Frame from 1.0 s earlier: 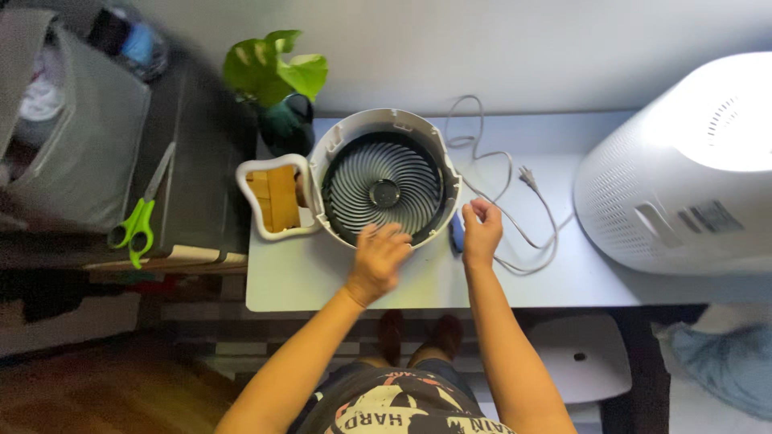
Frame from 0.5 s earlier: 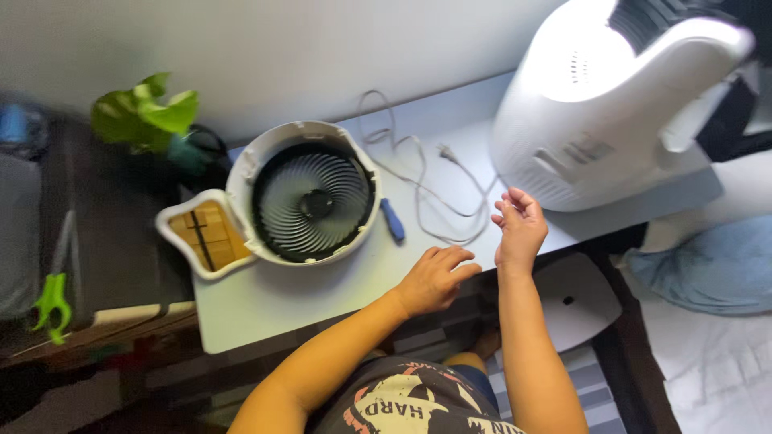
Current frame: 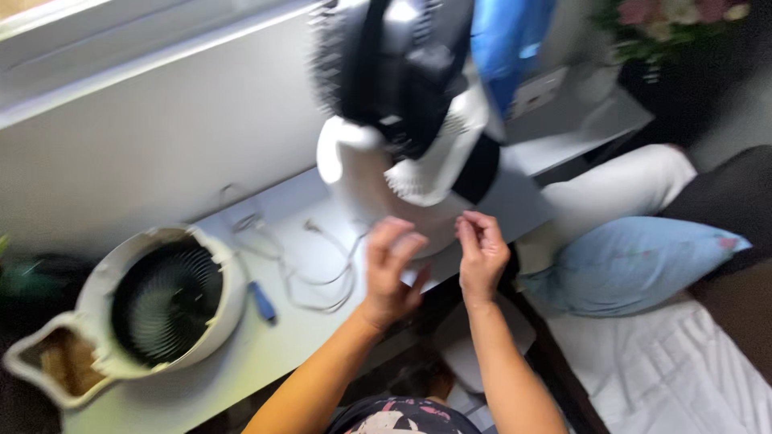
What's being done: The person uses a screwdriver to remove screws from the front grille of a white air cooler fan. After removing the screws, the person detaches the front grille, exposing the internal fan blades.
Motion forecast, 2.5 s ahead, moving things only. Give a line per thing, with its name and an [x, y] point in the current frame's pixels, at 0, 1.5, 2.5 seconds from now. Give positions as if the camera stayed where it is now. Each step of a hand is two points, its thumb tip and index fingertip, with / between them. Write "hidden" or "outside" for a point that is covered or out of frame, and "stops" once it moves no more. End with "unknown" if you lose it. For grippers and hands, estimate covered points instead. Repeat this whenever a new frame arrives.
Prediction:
white air cooler fan with black head: [408, 121] [434, 114] [463, 119]
left hand: [423, 259]/[417, 237] [372, 155]/[321, 89] [350, 114]/[307, 80]
right hand: [465, 221]/[466, 214] [530, 107]/[510, 92] [511, 159]/[512, 146]

